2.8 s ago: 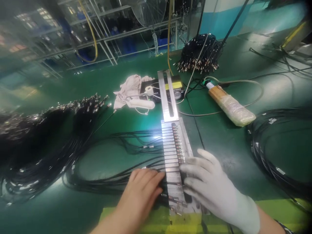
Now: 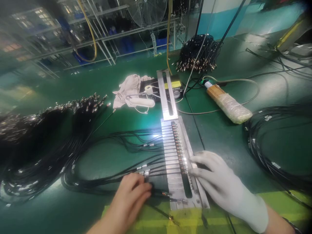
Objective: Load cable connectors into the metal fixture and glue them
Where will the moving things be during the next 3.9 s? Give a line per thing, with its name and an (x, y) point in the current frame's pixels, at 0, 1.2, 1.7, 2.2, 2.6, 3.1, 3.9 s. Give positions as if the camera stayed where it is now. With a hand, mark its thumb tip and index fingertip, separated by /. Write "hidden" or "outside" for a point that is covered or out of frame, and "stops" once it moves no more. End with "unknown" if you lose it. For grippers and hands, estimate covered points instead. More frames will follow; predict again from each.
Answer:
black cable with metal connector: (156, 192) (167, 176) (165, 183) (169, 183) (170, 179) (169, 183) (169, 183)
black cable with metal connector: (159, 211) (159, 211) (159, 211) (159, 211) (159, 211) (159, 211) (168, 187)
left hand: (145, 191)/(151, 190) (166, 178)/(175, 176) (160, 188)/(171, 183) (172, 189)/(178, 184) (167, 192)/(178, 183) (158, 200)/(172, 192) (166, 190)/(175, 191)

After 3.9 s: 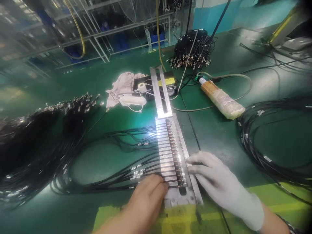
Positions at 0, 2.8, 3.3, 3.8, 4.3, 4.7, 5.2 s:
glue dispenser syringe: (202, 81) (310, 72) hidden (193, 112) (187, 120) stops
plastic-wrapped orange dispenser holder: (223, 101) (190, 98) (187, 95) stops
left hand: (160, 189)/(169, 190) (192, 101)/(187, 104) (150, 127)/(153, 127) (154, 132)/(160, 126) stops
right hand: (198, 171)/(187, 172) (273, 77)/(249, 95) (259, 7)/(240, 36) (179, 117)/(178, 115) (177, 126)/(173, 121) stops

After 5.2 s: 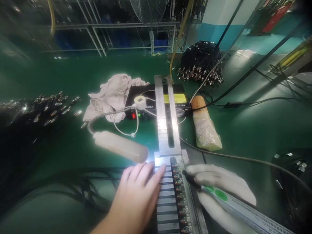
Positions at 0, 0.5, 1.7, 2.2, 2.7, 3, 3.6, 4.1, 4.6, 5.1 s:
glue dispenser syringe: (236, 207) (238, 206) (244, 216) (245, 218) (245, 215) (247, 215) (249, 226) (252, 229) (250, 224) outside
right hand: (200, 189)/(196, 185) (199, 189)/(196, 185) (201, 197)/(197, 188) (203, 199)/(200, 193) (201, 197)/(199, 188) (203, 196)/(201, 188) (205, 206)/(201, 197) (207, 209)/(204, 199) (203, 206)/(202, 195) (212, 218)/(208, 212)

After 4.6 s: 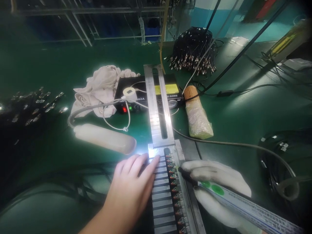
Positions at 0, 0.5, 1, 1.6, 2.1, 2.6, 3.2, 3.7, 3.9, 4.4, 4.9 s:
glue dispenser syringe: (235, 201) (243, 222) (240, 218) (243, 221) (242, 216) (256, 232) (249, 229) (250, 230) (249, 227) outside outside
right hand: (194, 190)/(192, 181) (202, 199)/(197, 195) (198, 199)/(193, 189) (200, 204)/(196, 193) (200, 201)/(195, 191) (210, 204)/(203, 197) (201, 209)/(198, 198) (204, 212)/(199, 199) (203, 208)/(198, 197) (209, 214)/(203, 210) (210, 216)/(202, 211)

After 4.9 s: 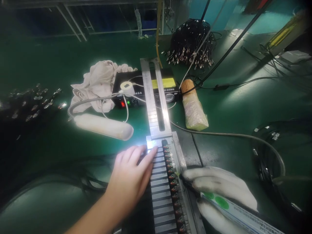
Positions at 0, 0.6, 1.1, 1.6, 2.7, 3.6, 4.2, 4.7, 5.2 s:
glue dispenser syringe: (237, 213) (239, 214) (245, 219) (240, 222) (240, 221) (245, 231) outside (247, 233) outside
right hand: (202, 196)/(194, 190) (202, 195)/(195, 190) (205, 198)/(200, 194) (206, 202)/(198, 198) (207, 202)/(197, 198) (210, 209)/(200, 205) (210, 211)/(203, 210) (208, 210)/(200, 207) (211, 219)/(205, 218)

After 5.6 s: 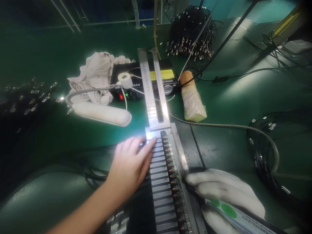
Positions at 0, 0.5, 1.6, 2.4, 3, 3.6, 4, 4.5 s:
glue dispenser syringe: (241, 219) (244, 222) (249, 233) (247, 233) (247, 233) (245, 230) outside outside
right hand: (207, 197)/(200, 198) (207, 200)/(200, 200) (214, 208)/(207, 208) (211, 213)/(205, 212) (209, 206)/(202, 208) (207, 206)/(201, 204) (209, 229)/(208, 219) (211, 219)/(205, 218)

